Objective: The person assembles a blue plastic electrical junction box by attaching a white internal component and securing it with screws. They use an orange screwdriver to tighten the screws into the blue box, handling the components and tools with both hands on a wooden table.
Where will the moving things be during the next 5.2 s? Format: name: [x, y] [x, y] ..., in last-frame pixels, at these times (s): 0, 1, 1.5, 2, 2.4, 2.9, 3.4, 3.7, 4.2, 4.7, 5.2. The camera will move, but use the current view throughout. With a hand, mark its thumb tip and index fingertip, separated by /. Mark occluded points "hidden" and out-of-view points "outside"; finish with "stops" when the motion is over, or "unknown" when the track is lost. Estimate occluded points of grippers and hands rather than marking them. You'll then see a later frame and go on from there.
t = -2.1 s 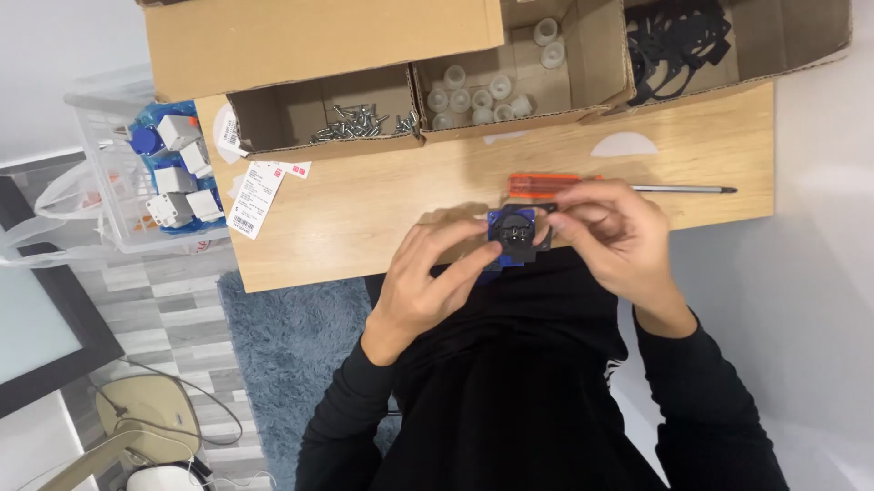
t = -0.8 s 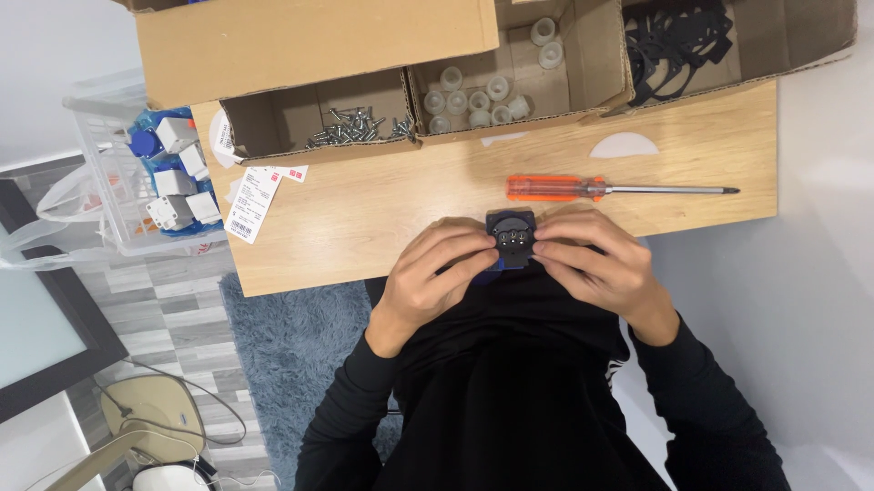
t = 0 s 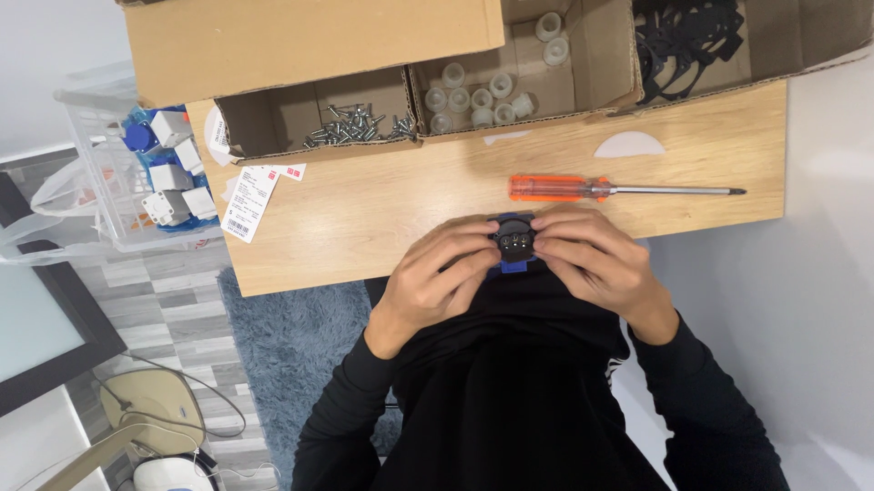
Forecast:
blue socket cover with black terminal core: [515, 244] [514, 244] [513, 247] [510, 247] [503, 253] [485, 263] [476, 266] [463, 265] [421, 270] [476, 258] [478, 258]
black rubber gasket: [515, 235] [514, 236] [514, 239] [513, 239] [508, 244] [489, 257] hidden hidden hidden hidden hidden
white junction box housing: hidden hidden hidden hidden hidden hidden hidden outside [487, 266] [479, 254] [479, 254]
left hand: [502, 249]/[506, 255] [494, 254]/[507, 253] [510, 277]/[503, 256] [513, 267]/[505, 214] [514, 280]/[498, 224] [491, 295]/[479, 230] [487, 300]/[471, 230] [472, 301]/[449, 229] [452, 319]/[408, 237] [494, 301]/[475, 232] [498, 298]/[491, 228]
right hand: [531, 240]/[529, 242] [532, 247]/[526, 256] [533, 252]/[525, 258] [532, 257]/[528, 263] [687, 118]/[690, 139] unknown

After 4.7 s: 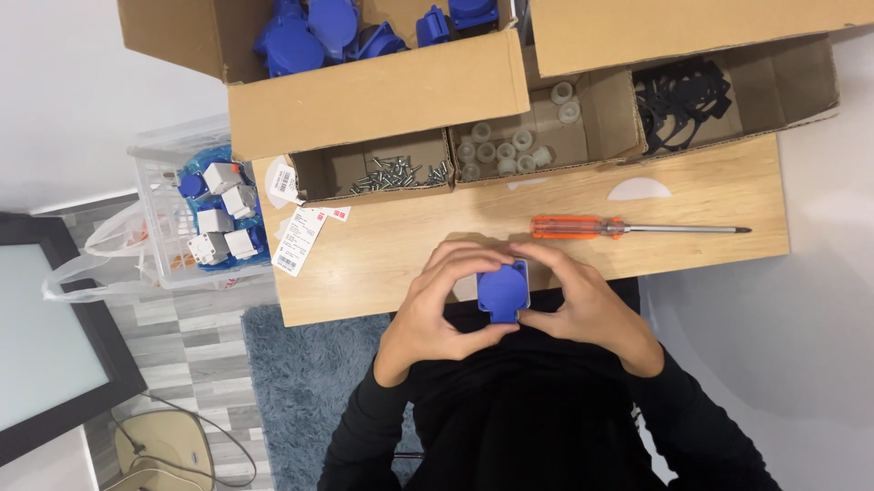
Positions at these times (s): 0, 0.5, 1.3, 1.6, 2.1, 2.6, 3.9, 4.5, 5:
blue socket cover with black terminal core: [503, 291] [503, 291] [504, 287] [505, 287] [506, 288] [504, 285] [490, 278] [495, 287] [502, 296]
white junction box housing: [505, 286] [504, 287] [504, 282] [504, 283] [502, 282] [497, 282] [494, 272] [501, 277] [507, 279]
translucent white threaded cap: hidden hidden hidden hidden hidden [495, 162] [561, 287] [539, 288] [545, 288]
left hand: [521, 327]/[504, 265] [524, 325]/[517, 262] [526, 317]/[517, 262] [525, 321]/[511, 268] [511, 325]/[505, 257] [513, 317]/[515, 275] [524, 298]/[493, 248] [530, 304]/[499, 260] [536, 311]/[502, 272]
right hand: [516, 315]/[516, 245] [511, 319]/[514, 244] [516, 322]/[517, 239] [561, 277]/[529, 221] [472, 147]/[509, 173] [508, 190]/[487, 151] [552, 293]/[554, 276] [540, 296]/[542, 273] [541, 292]/[542, 285]

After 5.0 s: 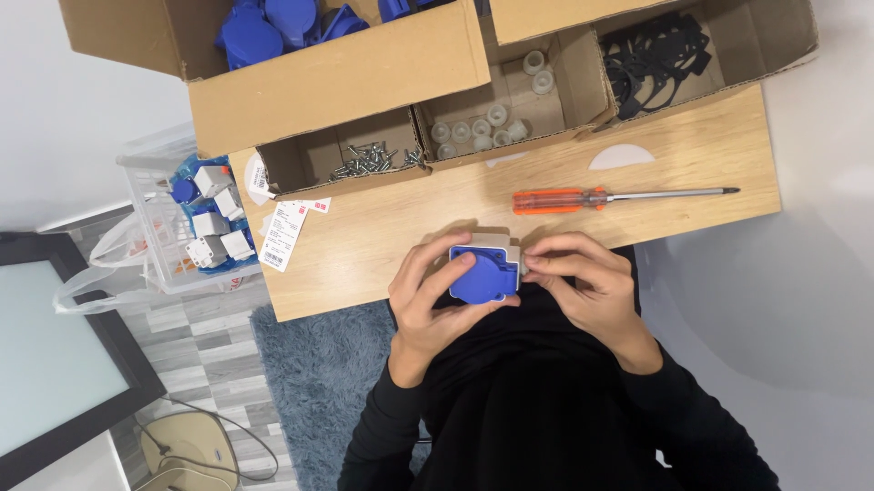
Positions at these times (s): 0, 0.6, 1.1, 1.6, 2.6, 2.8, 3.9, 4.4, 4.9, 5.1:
blue socket cover with black terminal core: [482, 276] [470, 274] [474, 272] [478, 280] [517, 302] [530, 309] [499, 252] stops
white junction box housing: [486, 258] [478, 255] [481, 259] [485, 264] [508, 262] [521, 266] [497, 246] stops
orange screwdriver: [604, 198] [604, 198] [604, 198] [604, 198] [604, 198] [604, 198] [607, 196] [602, 202] [791, 233] [816, 232]
left hand: [516, 288]/[475, 250] [513, 291]/[460, 248] [514, 304]/[469, 243] [519, 300]/[475, 252] [532, 318]/[526, 317] [543, 330]/[551, 335] [665, 462]/[660, 425] [651, 426]/[651, 421] [623, 412]/[624, 405] [618, 389]/[621, 386]
right hand: [522, 269]/[522, 261] [511, 268]/[512, 250] [506, 293]/[515, 258] [509, 294]/[523, 279] [552, 252]/[553, 303] [560, 257]/[562, 316] [557, 215]/[568, 182] [554, 210]/[554, 193] outside outside/[849, 216]

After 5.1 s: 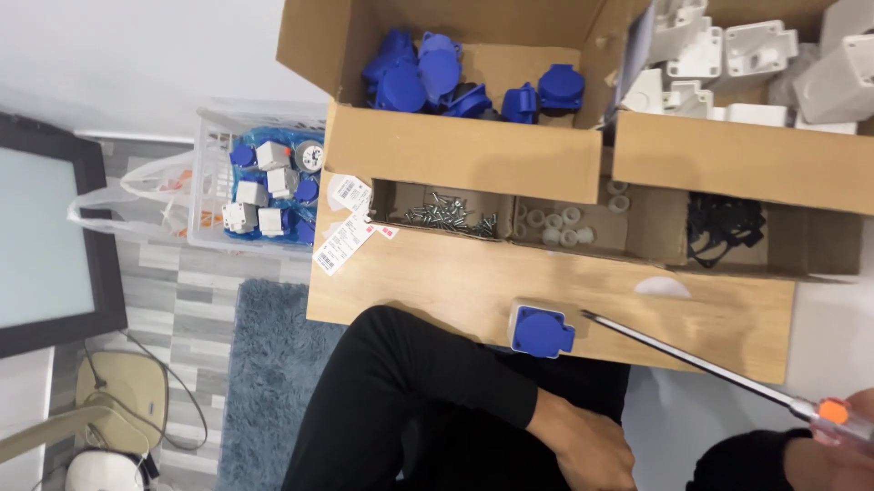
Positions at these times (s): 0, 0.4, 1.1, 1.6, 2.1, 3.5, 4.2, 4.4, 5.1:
blue socket cover with black terminal core: [541, 333] [541, 333] [541, 333] [541, 333] [541, 333] [541, 333] [549, 350] stops
white junction box housing: [533, 325] [533, 325] [533, 325] [533, 325] [533, 325] [533, 325] [537, 348] [536, 344] [543, 343]
orange screwdriver: [813, 412] [630, 292] [590, 255] [674, 315] [757, 391] [751, 398] [771, 385] [764, 394] [693, 382]
small silver screw: hidden hidden hidden [520, 265] [565, 308] [559, 345] [580, 355] [593, 376] [620, 396]
left hand: outside outside outside/[580, 490] outside [564, 400]/[562, 399] [547, 340]/[556, 335] [563, 397]/[588, 357] [536, 373]/[580, 362] [571, 390]/[580, 350]
right hand: [873, 416]/[849, 411] [747, 334]/[664, 294] [620, 294]/[690, 286] [740, 386]/[828, 395] [862, 481]/outside [872, 472]/outside outside/[847, 393] outside/[828, 381] [723, 414]/[862, 387]

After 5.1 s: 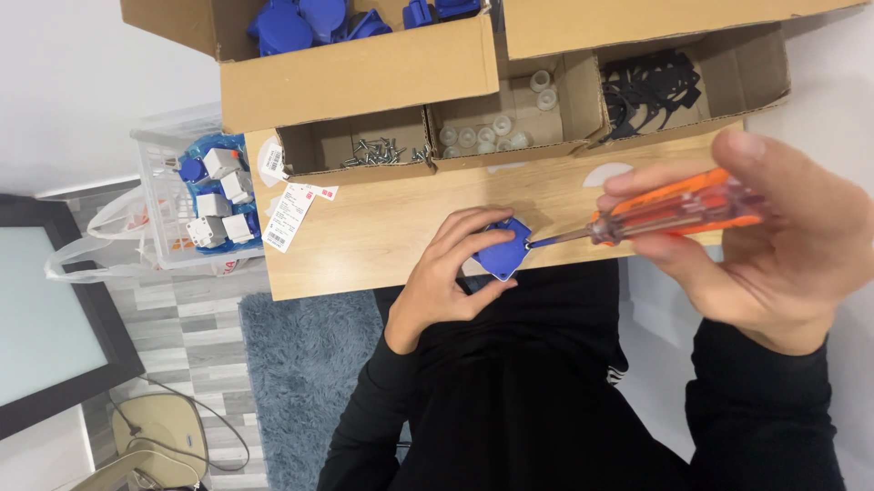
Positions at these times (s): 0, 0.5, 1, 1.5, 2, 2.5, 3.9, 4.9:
orange screwdriver: [615, 225] [599, 213] [588, 220] [603, 226] [600, 232] [596, 236] [601, 251] [593, 256]
right hand: [633, 236]/[726, 139] [572, 220]/[651, 120] [609, 247]/[618, 148] [553, 239]/[631, 168] [655, 246]/[640, 170] [541, 252]/[631, 186] [665, 256]/[630, 222] [666, 262]/[618, 207]

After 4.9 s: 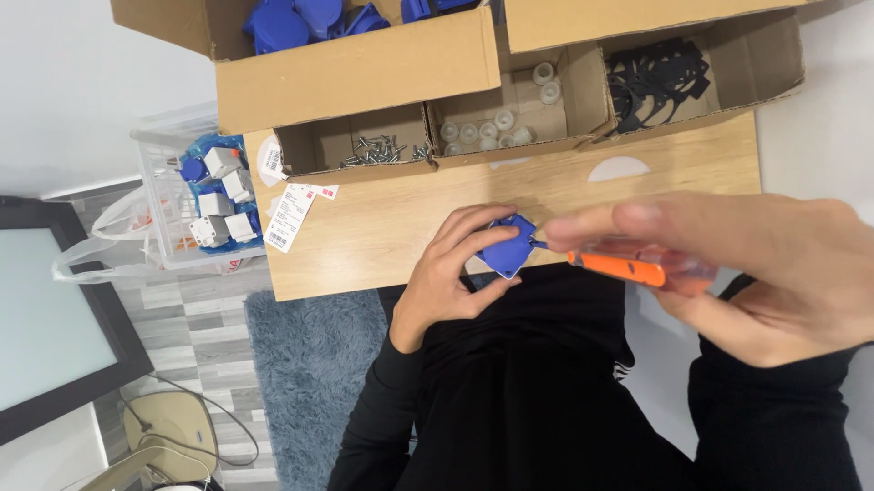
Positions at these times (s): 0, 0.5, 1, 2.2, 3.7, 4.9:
white junction box housing: [503, 250] [503, 249] [502, 249] [496, 246] [509, 231] [509, 231]
orange screwdriver: [594, 258] [589, 261] [596, 263] [671, 210] [617, 183] [643, 265]
small silver screw: hidden hidden hidden hidden [420, 154] [462, 259]
left hand: [524, 278]/[516, 230] [525, 277]/[518, 230] [524, 276]/[518, 230] [522, 282]/[504, 235] [473, 265]/[451, 217] [466, 259]/[464, 250]
right hand: [670, 262]/[619, 209] [556, 271]/[589, 245] [655, 268]/[578, 258] [778, 249]/[725, 206] [697, 215]/[767, 180] [716, 281]/[772, 260]

